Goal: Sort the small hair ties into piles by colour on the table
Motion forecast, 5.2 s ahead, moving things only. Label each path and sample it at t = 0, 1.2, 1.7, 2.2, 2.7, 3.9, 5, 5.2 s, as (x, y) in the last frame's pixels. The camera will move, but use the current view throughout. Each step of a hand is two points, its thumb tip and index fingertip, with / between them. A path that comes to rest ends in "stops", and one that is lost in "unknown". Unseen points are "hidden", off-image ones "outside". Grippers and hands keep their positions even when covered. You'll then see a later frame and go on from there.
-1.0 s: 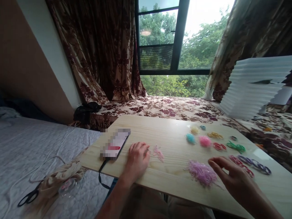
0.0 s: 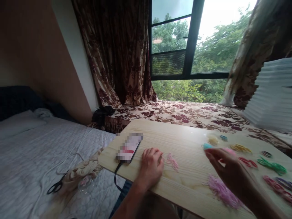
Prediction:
right hand: (206, 153)/(203, 153) (177, 160)/(177, 166) (179, 155)/(177, 159) (173, 153)/(175, 154) (207, 158)/(206, 164) (186, 157)/(173, 154) (171, 153)/(175, 155) (171, 154)/(175, 154)

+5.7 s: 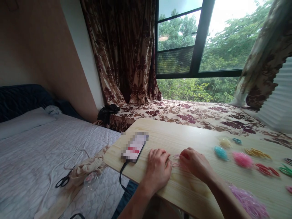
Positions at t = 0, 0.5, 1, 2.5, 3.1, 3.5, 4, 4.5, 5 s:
small cluster of light pink hair ties: (178, 162) (178, 162) (178, 162) (178, 162) (178, 162) (178, 164) (184, 167) stops
small lilac hair tie: (180, 158) (201, 165) (250, 200) hidden hidden hidden hidden hidden hidden
right hand: (177, 155)/(180, 155) (201, 163)/(203, 171) (251, 194)/(254, 207) (190, 161)/(189, 168) (185, 159)/(182, 163) (178, 160)/(177, 167) (184, 155)/(183, 161) (187, 155)/(184, 158) (188, 156)/(187, 163)

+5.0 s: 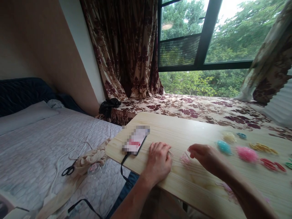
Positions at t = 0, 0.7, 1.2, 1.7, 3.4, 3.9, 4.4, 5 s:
single pale pink hair tie: (190, 153) (189, 151) (193, 154) (197, 158) stops
right hand: (190, 150)/(189, 157) (190, 149)/(187, 152) (193, 149)/(189, 150) (200, 157)/(194, 157) (191, 147)/(194, 156) (242, 164)/(239, 162) unknown

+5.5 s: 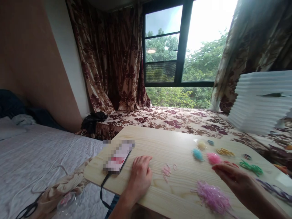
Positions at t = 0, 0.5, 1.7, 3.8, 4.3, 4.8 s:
left hand: (147, 168)/(153, 158) (147, 168)/(152, 158) (148, 168)/(152, 161) (153, 164)/(159, 156) (152, 165)/(159, 157) (152, 166)/(159, 159)
right hand: (215, 170)/(212, 170) (229, 181)/(223, 177) (224, 197)/(221, 196) unknown

